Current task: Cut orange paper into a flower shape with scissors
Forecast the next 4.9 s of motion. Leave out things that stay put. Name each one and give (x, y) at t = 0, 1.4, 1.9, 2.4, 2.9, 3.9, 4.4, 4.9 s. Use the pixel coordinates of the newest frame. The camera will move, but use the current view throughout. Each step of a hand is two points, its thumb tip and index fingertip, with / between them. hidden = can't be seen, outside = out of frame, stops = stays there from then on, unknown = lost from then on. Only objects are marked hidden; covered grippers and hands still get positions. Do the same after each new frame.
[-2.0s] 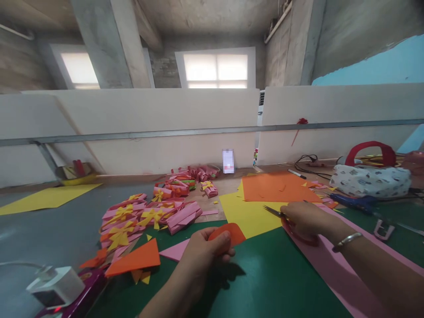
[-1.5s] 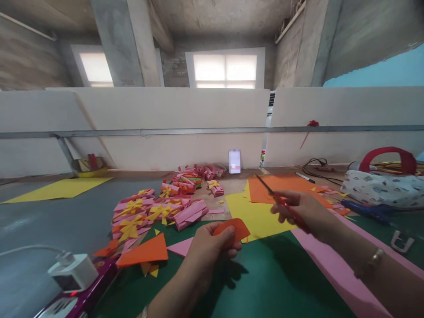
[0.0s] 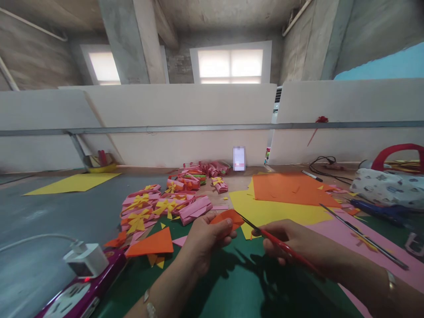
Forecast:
folded orange paper piece: (229, 219) (230, 221) (230, 222) (231, 223) (238, 230) (245, 242) stops
red-handled scissors: (273, 239) (273, 244) (274, 246) (273, 246) (270, 250) (266, 256) (267, 257) (268, 253)
left hand: (236, 220)/(231, 218) (239, 222)/(234, 221) (239, 224)/(236, 223) (238, 225)/(236, 223) (244, 234)/(245, 233) (251, 243)/(255, 240) stops
right hand: (263, 250)/(275, 255) (263, 259)/(276, 259) (266, 264)/(278, 261) (264, 260)/(265, 259) (262, 265)/(264, 259) (261, 271)/(247, 242) (255, 263)/(246, 247) (254, 254)/(251, 251)

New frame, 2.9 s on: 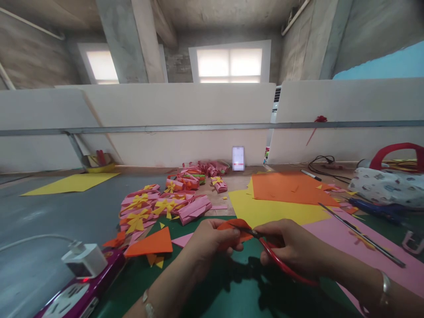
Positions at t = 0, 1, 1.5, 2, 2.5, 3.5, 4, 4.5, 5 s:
folded orange paper piece: (237, 229) (244, 241) (245, 241) (246, 243) (245, 241) (260, 249) (248, 231) (245, 223) (230, 218)
red-handled scissors: (269, 249) (265, 255) (265, 256) (267, 252) (268, 248) (277, 238) (279, 230) (276, 227) (275, 229)
left hand: (243, 233)/(244, 232) (251, 242)/(254, 239) (250, 239)/(255, 239) stops
right hand: (261, 264)/(263, 258) (260, 270)/(246, 241) (255, 262)/(245, 246) (254, 253)/(250, 250) (262, 252)/(247, 227) (256, 247)/(249, 224) (254, 239)/(253, 221) (259, 239)/(254, 216) (253, 232)/(253, 229)

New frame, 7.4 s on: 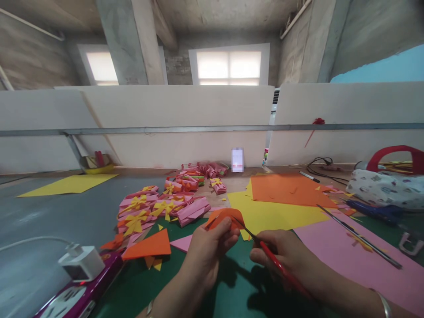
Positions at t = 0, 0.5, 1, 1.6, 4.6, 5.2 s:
folded orange paper piece: (227, 218) (230, 220) (234, 224) (240, 228) (242, 227) (247, 236)
red-handled scissors: (267, 250) (266, 251) (267, 252) (266, 251) (269, 230) (273, 231)
right hand: (249, 255)/(267, 262) (254, 253)/(260, 259) (262, 259)/(262, 266) (257, 255)/(245, 246) (250, 239)/(256, 222) (256, 239)/(257, 217)

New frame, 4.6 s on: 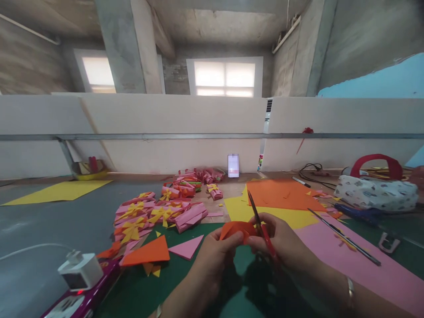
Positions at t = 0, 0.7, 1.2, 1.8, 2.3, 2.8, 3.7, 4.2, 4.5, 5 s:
folded orange paper piece: (238, 231) (244, 239) (223, 217) (232, 222) (234, 222) (234, 222) (234, 225) (242, 231) (242, 231) (244, 227)
red-handled scissors: (264, 232) (267, 233) (268, 237) (260, 252) (261, 254) (259, 254) (260, 256) (259, 255) (259, 255) (263, 250)
left hand: (244, 231)/(242, 230) (248, 241)/(245, 239) (229, 222)/(225, 222) (237, 228)/(231, 221) (238, 228)/(232, 221) (236, 230)/(231, 223) (230, 223)/(231, 226) (240, 226)/(239, 233) (240, 228)/(240, 234) (242, 232)/(241, 233)
right hand: (246, 242)/(251, 225) (252, 241)/(252, 221) (249, 234)/(251, 242) (241, 256)/(253, 268) (240, 260)/(253, 268) (238, 260)/(252, 269) (242, 261)/(255, 268) (242, 257)/(243, 255) (239, 252)/(251, 263) (243, 248)/(255, 257)

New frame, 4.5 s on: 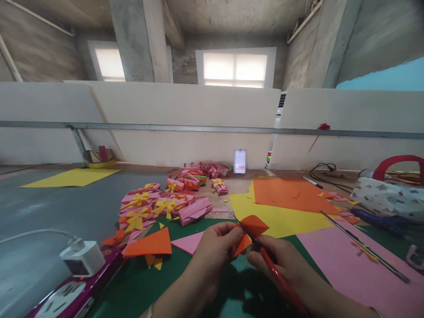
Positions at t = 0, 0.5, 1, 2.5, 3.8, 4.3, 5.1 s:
folded orange paper piece: (249, 231) (252, 227) (240, 218) (248, 226) (254, 233) (254, 233) (241, 220)
red-handled scissors: (268, 259) (272, 254) (274, 256) (268, 256) (269, 257) (270, 257) (274, 254)
left hand: (247, 228)/(246, 233) (249, 233)/(248, 233) (240, 223)/(237, 227) (247, 227)/(242, 229) (252, 234)/(245, 239) (252, 235)/(247, 239) (241, 219)/(238, 222)
right hand: (245, 254)/(257, 266) (249, 249)/(262, 261) (252, 259)/(262, 269) (249, 255)/(259, 264) (256, 262)/(250, 259) (254, 259)/(255, 264) (264, 271)/(259, 265)

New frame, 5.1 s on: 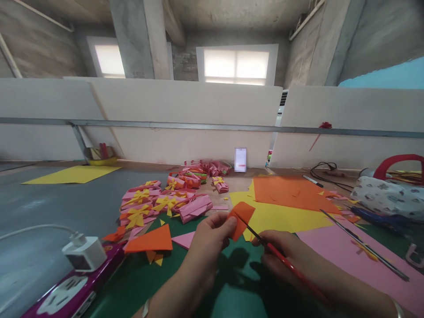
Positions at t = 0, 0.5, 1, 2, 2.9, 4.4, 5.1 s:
folded orange paper piece: (241, 217) (234, 212) (238, 221) (247, 220) (243, 219) (253, 233) (253, 233)
red-handled scissors: (274, 251) (282, 247) (278, 249) (275, 250) (275, 252) (270, 253) (269, 254)
left hand: (241, 217)/(238, 220) (232, 213)/(229, 216) (241, 218)/(240, 220) (242, 221)/(241, 220) (242, 221)/(241, 219) (249, 227)/(246, 238) (248, 228)/(245, 238)
right hand: (264, 268)/(259, 262) (271, 261)/(259, 256) (269, 264)/(257, 256) (270, 264)/(262, 263) (262, 255)/(260, 254) stops

